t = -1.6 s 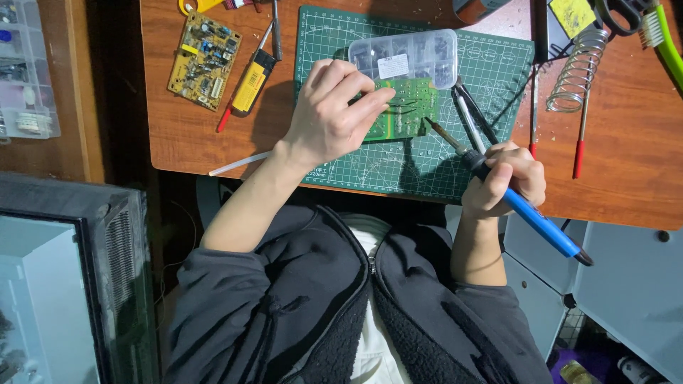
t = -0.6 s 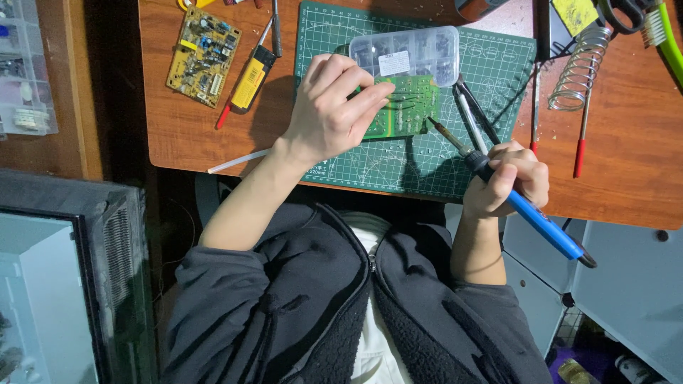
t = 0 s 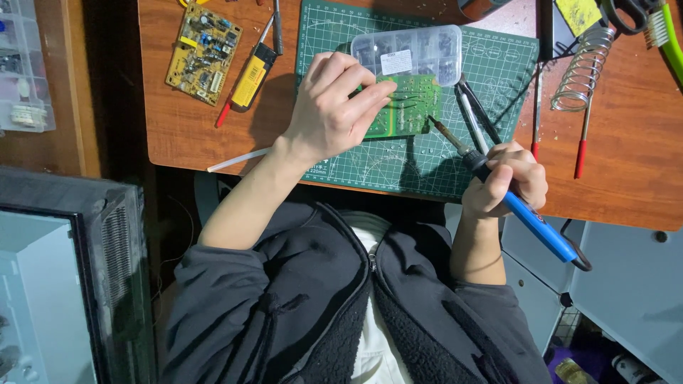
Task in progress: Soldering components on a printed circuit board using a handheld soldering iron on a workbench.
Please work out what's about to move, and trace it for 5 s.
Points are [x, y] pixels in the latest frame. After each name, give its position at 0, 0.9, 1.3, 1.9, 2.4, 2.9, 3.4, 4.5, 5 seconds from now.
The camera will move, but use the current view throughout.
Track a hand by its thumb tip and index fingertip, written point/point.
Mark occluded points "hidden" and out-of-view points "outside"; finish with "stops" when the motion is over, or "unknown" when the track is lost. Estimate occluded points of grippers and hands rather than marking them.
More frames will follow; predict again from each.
black tweezers: [393, 100] [375, 84] [368, 89] [385, 76] [388, 81] [395, 80] [394, 79] [390, 87] [391, 90]
left hand: [387, 87]/[389, 84] [363, 79]/[372, 72] [349, 100]/[390, 91] [394, 119]/[389, 86] [395, 126]/[391, 89] [396, 127]/[394, 92] [394, 127]/[395, 93] [393, 124]/[395, 97] [389, 123]/[395, 101]

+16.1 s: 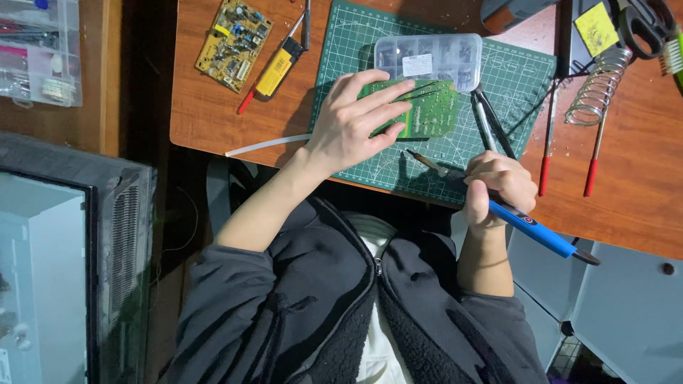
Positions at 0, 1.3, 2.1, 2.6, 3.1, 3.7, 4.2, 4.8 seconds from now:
blue soldering iron: [495, 205] [517, 204] [512, 204] [513, 203] [510, 203] [512, 204] [511, 206] [508, 208]
right hand: [473, 179]/[476, 190] [517, 178]/[508, 180] [515, 178]/[505, 183] [515, 178]/[505, 183] [513, 180]/[502, 183] [515, 180]/[505, 183] [515, 182]/[507, 187] [511, 183]/[501, 190]

